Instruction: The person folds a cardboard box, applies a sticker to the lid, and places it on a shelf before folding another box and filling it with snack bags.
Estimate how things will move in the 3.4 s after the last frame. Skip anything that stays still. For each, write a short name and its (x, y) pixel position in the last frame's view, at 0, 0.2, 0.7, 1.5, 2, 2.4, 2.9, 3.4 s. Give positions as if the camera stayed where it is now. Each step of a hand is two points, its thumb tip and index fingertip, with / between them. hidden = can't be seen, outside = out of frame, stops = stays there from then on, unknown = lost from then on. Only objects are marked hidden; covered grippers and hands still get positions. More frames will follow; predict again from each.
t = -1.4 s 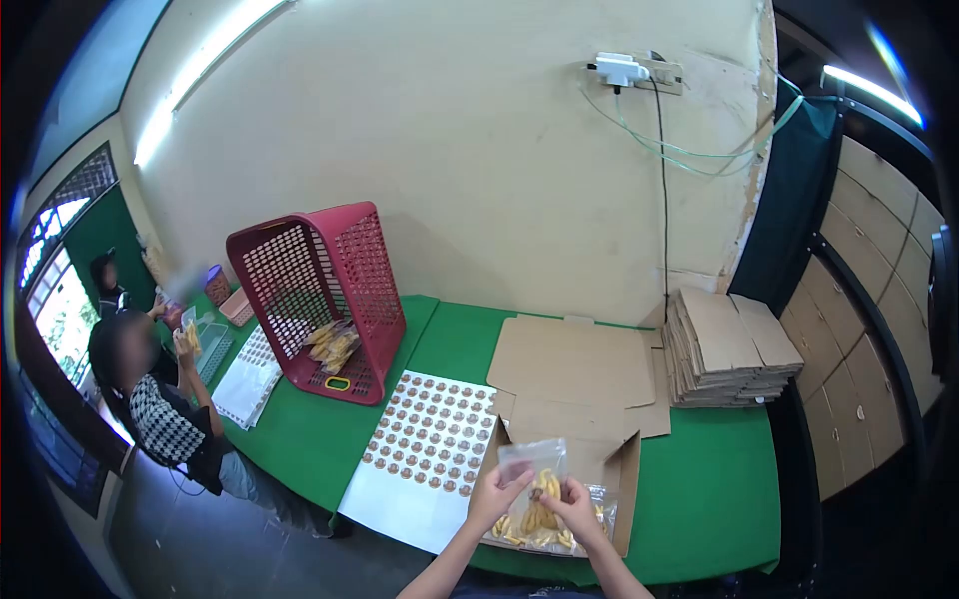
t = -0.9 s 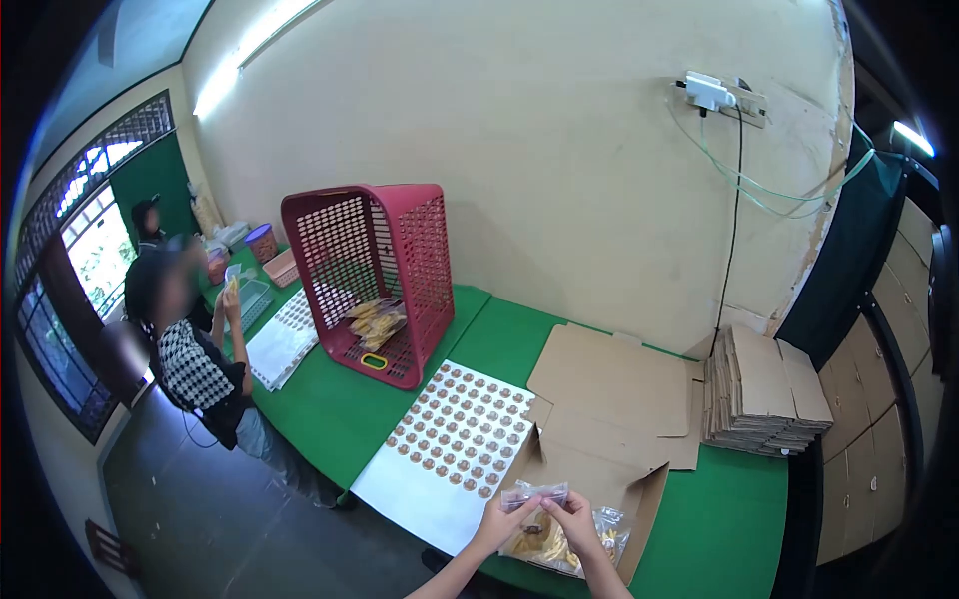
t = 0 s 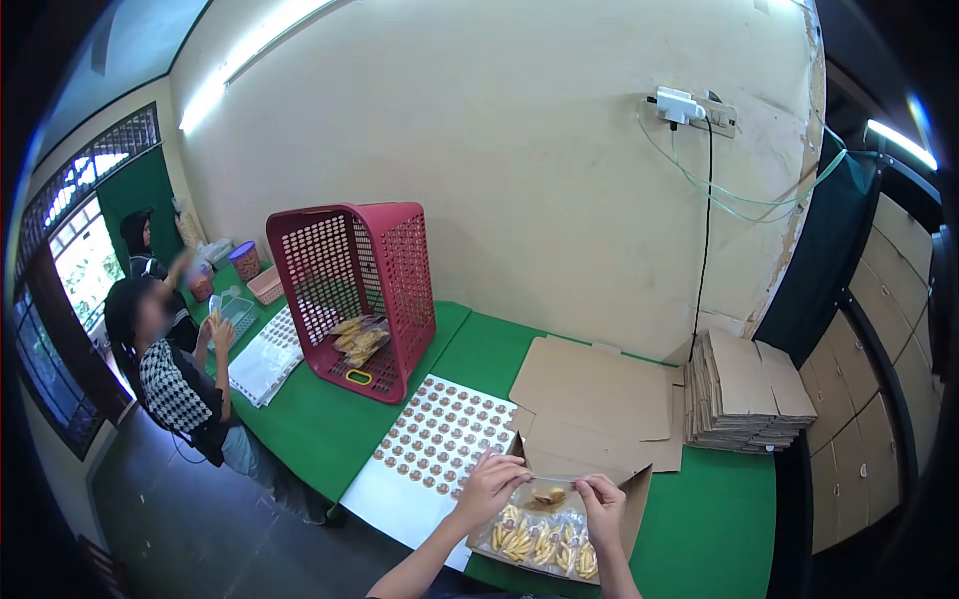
clear plastic bag of yellow snack sticks: (550, 496) (565, 497) (561, 518) (578, 526) (583, 508) (603, 488) (575, 517) (564, 515)
left hand: (525, 480)/(529, 472) (541, 500)/(535, 473) (558, 500)/(561, 494) (585, 493)/(584, 493) (582, 473)/(584, 478) (588, 538)/(586, 492) (542, 520)/(546, 507) (532, 510)/(536, 506)
right hand: (580, 483)/(577, 483) (591, 488)/(585, 487) (566, 501)/(588, 487) (610, 501)/(612, 500) (621, 502)/(620, 506) (633, 489)/(636, 480) (613, 518)/(621, 499) (589, 525)/(585, 517)

